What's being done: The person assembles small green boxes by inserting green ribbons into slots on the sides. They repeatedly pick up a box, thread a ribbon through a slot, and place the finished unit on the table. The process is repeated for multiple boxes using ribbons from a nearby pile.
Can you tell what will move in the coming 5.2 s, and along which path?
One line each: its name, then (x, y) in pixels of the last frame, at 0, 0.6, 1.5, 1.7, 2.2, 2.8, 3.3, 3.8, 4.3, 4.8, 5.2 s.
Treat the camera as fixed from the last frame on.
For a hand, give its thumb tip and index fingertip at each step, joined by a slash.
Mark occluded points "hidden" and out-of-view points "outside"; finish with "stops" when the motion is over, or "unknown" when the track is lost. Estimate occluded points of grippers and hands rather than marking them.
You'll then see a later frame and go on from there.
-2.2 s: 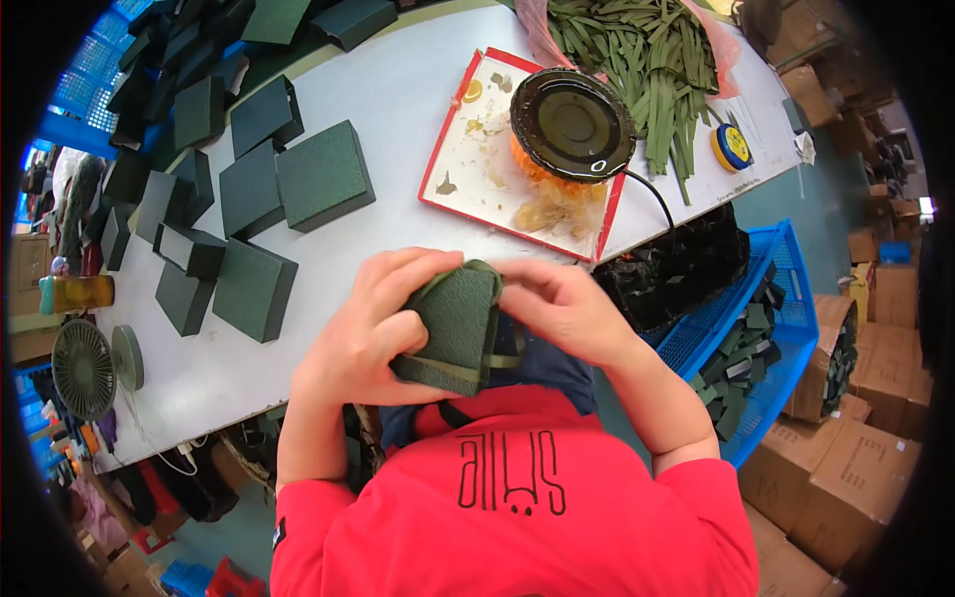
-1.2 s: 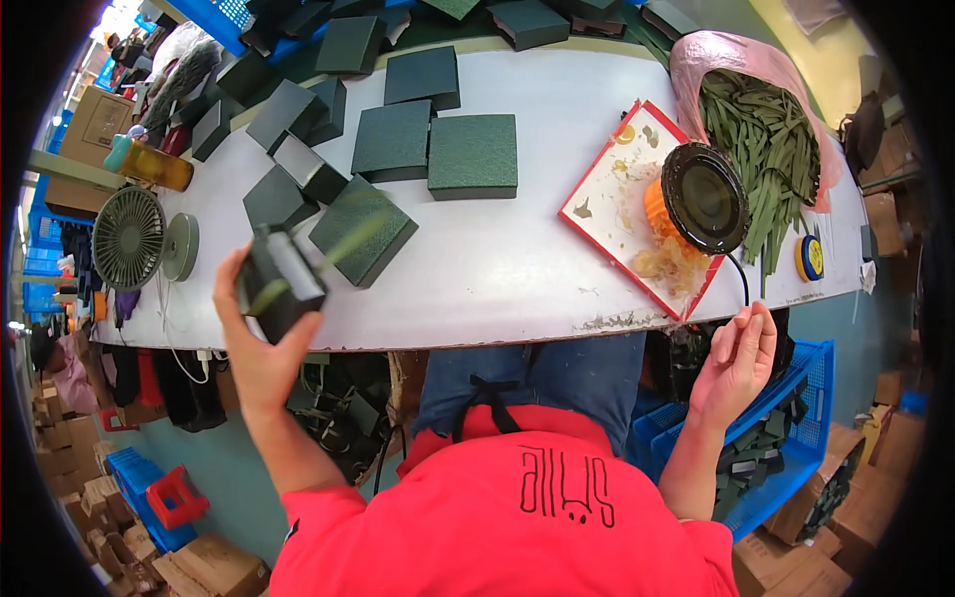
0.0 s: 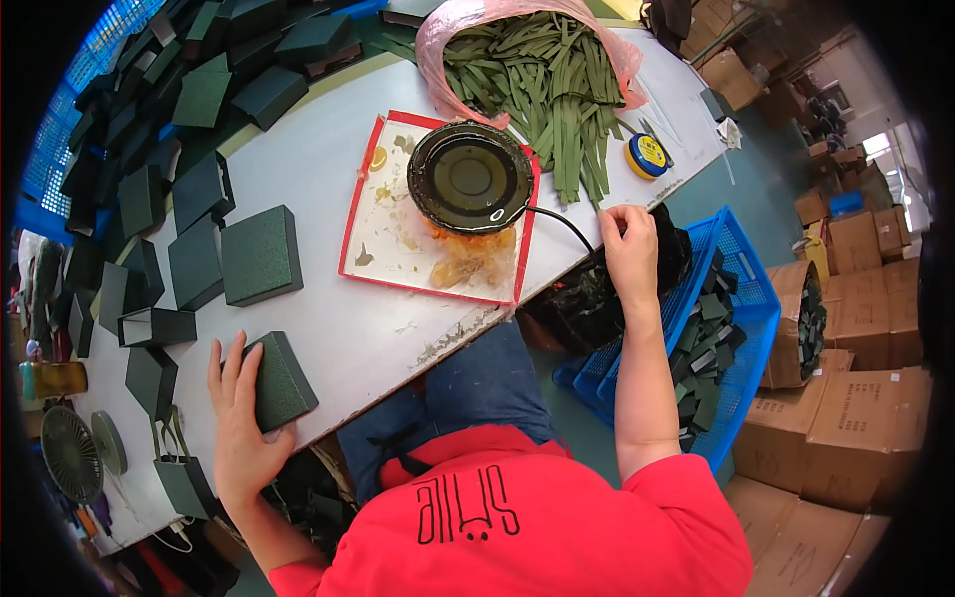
dark green box: (278, 381) (276, 347) (280, 350) (282, 350) (449, 463) (452, 442) (384, 394) (331, 352) (331, 353) (367, 371) (373, 379)
olive green ribbon: (592, 200) (593, 191) (599, 197) (588, 234) (537, 315) (512, 302) (517, 253) (511, 244) (521, 257) (411, 402) (415, 403)
left hand: (273, 421)/(254, 351) (302, 368)/(245, 309) unknown
right hand: (605, 214)/(611, 217) (595, 190)/(609, 200) (613, 199)/(608, 184) (610, 222)/(595, 200) (516, 354)/(512, 351) (513, 314)/(501, 301) (519, 250)/(512, 249) (512, 228)/(509, 240) (527, 254)/(528, 262) (419, 401)/(430, 404) (414, 404)/(436, 408)

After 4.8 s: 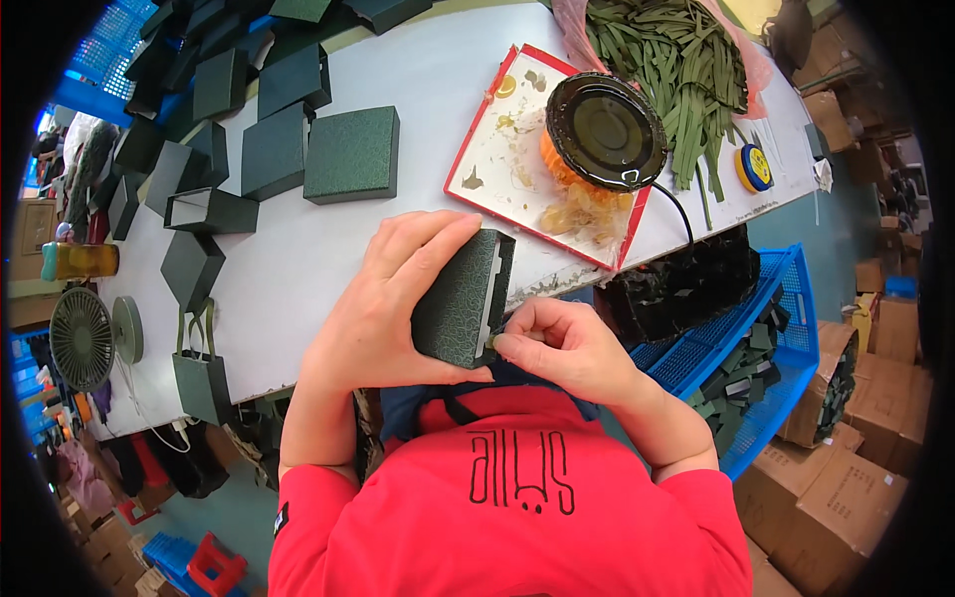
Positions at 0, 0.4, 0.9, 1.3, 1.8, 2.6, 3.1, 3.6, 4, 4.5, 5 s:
dark green box: (463, 298) (467, 308) (462, 302) (462, 297) (463, 297) (454, 286) (446, 323) (444, 319) (460, 320) (458, 318) (471, 327)
olive green ribbon: (495, 343) (495, 345) (513, 336) (508, 324) (509, 318) (500, 314) (549, 322) (567, 303) (566, 300) (573, 299) (545, 359)
left hand: (477, 364)/(476, 222) (480, 369)/(487, 233) (473, 361)/(476, 228) (473, 350)/(474, 226) (472, 351)/(471, 229) (477, 346)/(450, 213) (466, 396)/(449, 253) (461, 383)/(447, 255) (475, 381)/(470, 256) (473, 378)/(468, 253) (482, 391)/(487, 250)
right hand: (502, 345)/(509, 350) (493, 346)/(511, 356) (534, 292)/(509, 293) (538, 318)/(551, 319) (543, 310)/(543, 309) (576, 342)/(571, 325) (639, 275)/(617, 253) (660, 223)/(637, 217) (634, 198)/(617, 206) (633, 197)/(624, 212) (534, 305)/(535, 312)

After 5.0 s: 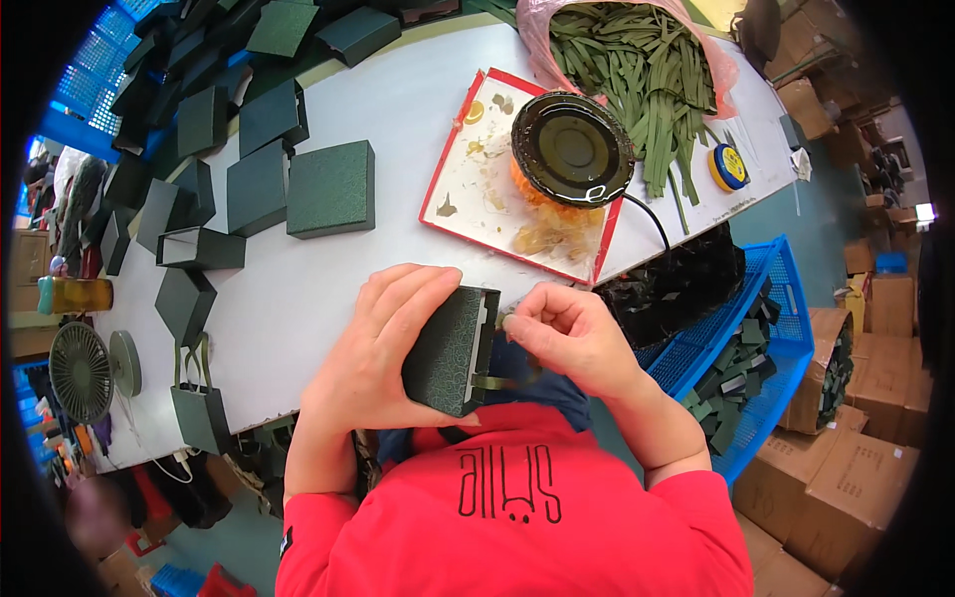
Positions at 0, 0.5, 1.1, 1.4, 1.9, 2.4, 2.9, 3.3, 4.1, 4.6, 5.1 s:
dark green box: (451, 351) (450, 356) (449, 354) (461, 357) (351, 303) (345, 312) (352, 294) (356, 301) (364, 302) (512, 425) (529, 419)
olive green ribbon: (525, 376) (524, 384) (508, 374) (499, 378) (446, 283) (341, 242) (353, 305) (359, 305) (361, 310) (488, 384) (503, 396)
olive green ribbon: (677, 201) (677, 201) (677, 201) (677, 201) (677, 201) (673, 199) (674, 196) (678, 199) (682, 194) (628, 264) (544, 299)
left hand: (468, 411)/(460, 277) (467, 413)/(463, 281) (463, 410)/(462, 283) (469, 411)/(473, 284) (379, 344)/(357, 258) (294, 302)/(284, 304) (368, 342)/(357, 284) (362, 348)/(354, 266) (378, 350)/(361, 264) (446, 441)/(560, 353) (477, 491)/(572, 342)
right hand: (510, 325)/(513, 332) (493, 326)/(506, 334) (504, 315)/(500, 333) (491, 324)/(502, 345) (677, 221)/(674, 220) (682, 225)/(686, 247) (684, 223)/(694, 233) (692, 223)/(694, 222) (698, 207)/(693, 198) (619, 349)/(602, 335) (604, 356)/(596, 363)

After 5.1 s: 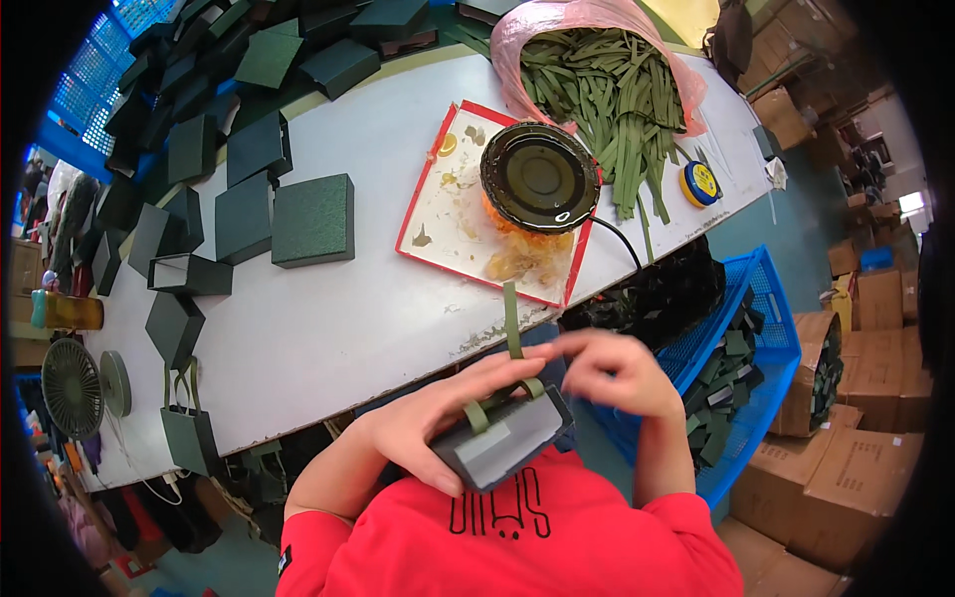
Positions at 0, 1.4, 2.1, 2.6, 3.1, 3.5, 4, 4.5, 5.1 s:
dark green box: (501, 436) (375, 326) (421, 357) (427, 363) (416, 348) (423, 350) (379, 355) (425, 357) (428, 358)
olive green ribbon: (476, 415) (373, 334) (414, 375) (422, 382) (412, 369) (416, 379) (366, 382) (416, 382) (422, 383)
olive green ribbon: (513, 322) (575, 257) (460, 378) (460, 391) (467, 365) (478, 367) (512, 332) (529, 340) (542, 332)
left hand: (454, 506)/(542, 362) (387, 364)/(360, 278) (432, 404)/(433, 296) (434, 407)/(446, 306) (425, 385)/(426, 290) (437, 388)/(425, 293) (400, 403)/(375, 307) (430, 405)/(426, 306) (435, 405)/(435, 310)
right hand: (577, 374)/(570, 382) (577, 226)/(573, 246) (474, 381)/(488, 389) (461, 393)/(486, 403) (513, 333)/(497, 315) (488, 384)/(460, 381) (612, 283)/(590, 263) (591, 233)/(578, 245) (588, 228)/(584, 242)

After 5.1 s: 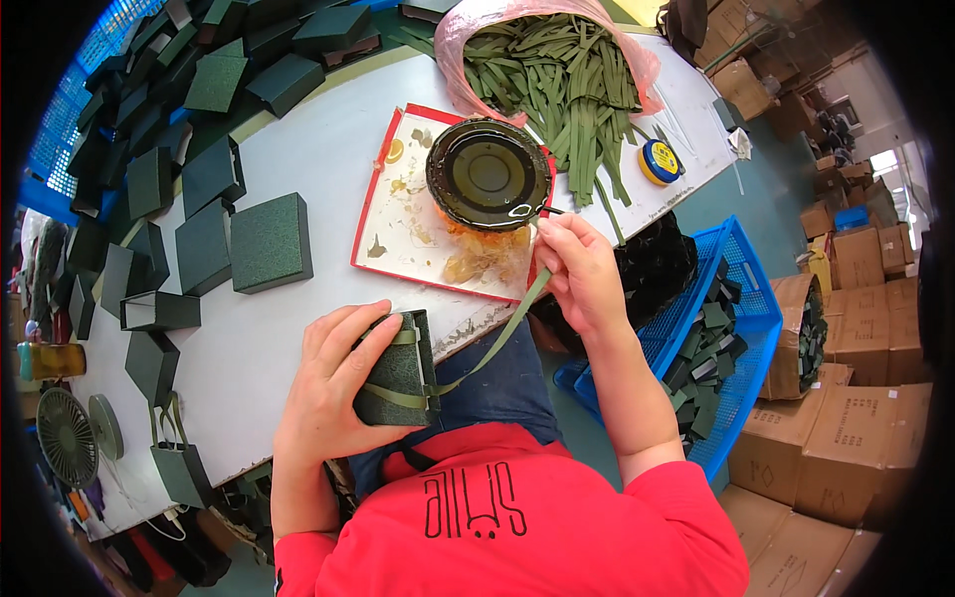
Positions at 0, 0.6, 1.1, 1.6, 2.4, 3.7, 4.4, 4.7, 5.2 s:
dark green box: (395, 370) (409, 386) (413, 391) (420, 392) (414, 384) (248, 364) (180, 477) stops
dark green box: (151, 367) (151, 367) (151, 367) (151, 367) (151, 367) (151, 367) (151, 367) (141, 340) (315, 360)
olive green ribbon: (392, 396) (399, 412) (406, 418) (415, 417) (409, 411) (237, 380) hidden hidden hidden
olive green ribbon: (504, 334) (489, 405) (493, 410) (495, 412) (461, 407) (263, 317) hidden hidden hidden
olive green ribbon: (610, 212) (610, 212) (610, 212) (610, 212) (610, 212) (610, 212) (612, 206) (617, 237) (576, 244)
left hand: (410, 416)/(395, 322) (419, 428)/(403, 319) (420, 428)/(414, 326) (422, 427)/(426, 332) (416, 423)/(417, 327) (272, 398)/(201, 341) (159, 344)/(115, 347) (165, 328)/(114, 314) (311, 407)/(353, 351)
right hand: (546, 222)/(543, 236) (452, 355)/(467, 360) (448, 356)/(474, 365) (450, 352)/(474, 364) (450, 353)/(456, 344) (661, 227)/(658, 246) (646, 228)/(634, 221) (631, 239)/(634, 211) (579, 247)/(577, 243)

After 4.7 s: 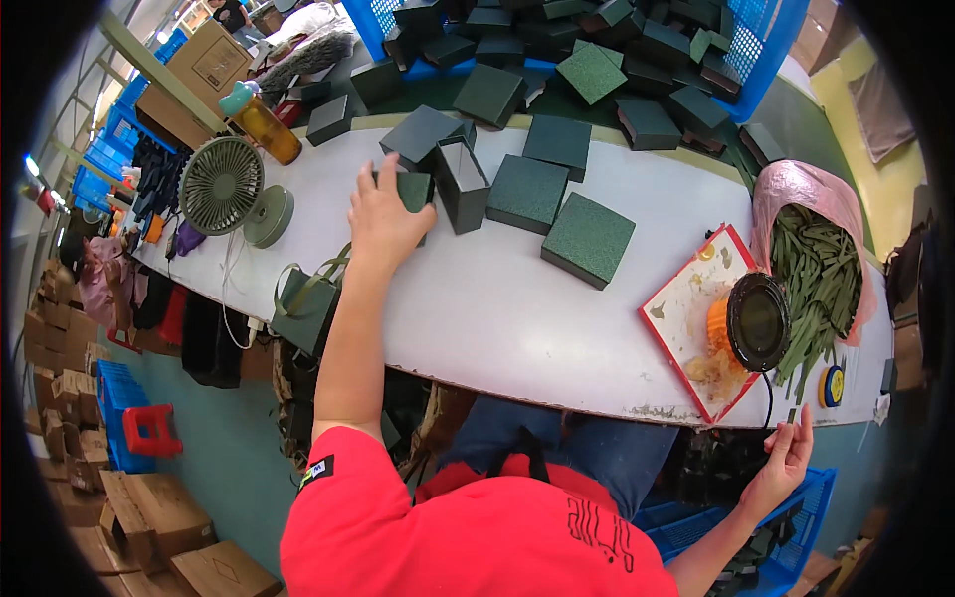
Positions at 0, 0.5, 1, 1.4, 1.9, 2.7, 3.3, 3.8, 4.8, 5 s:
dark green box: (409, 197) (573, 347) (589, 325) (590, 337) (601, 349) (629, 393) (629, 380) (629, 391) (610, 384) (611, 385)
olive green ribbon: (791, 418) (787, 403) (775, 381) (769, 377) (771, 390) (641, 426) (662, 417) (685, 424) (701, 404) (699, 405)
left hand: (429, 208)/(388, 154) (527, 374)/(598, 363) (578, 361)/(595, 283) (570, 370)/(598, 288) (576, 387)/(609, 299) (602, 432)/(671, 352) (601, 415)/(664, 339) (602, 427)/(661, 346) (580, 427)/(634, 345) (582, 429)/(637, 348)
right hand: (791, 426)/(804, 408) (767, 408)/(766, 405) (761, 381)/(752, 381) (759, 373)/(751, 378) (750, 397)/(747, 403) (626, 431)/(629, 441) (666, 421)/(665, 402) (679, 430)/(664, 403) (754, 378)/(739, 380) (754, 371)/(737, 377)

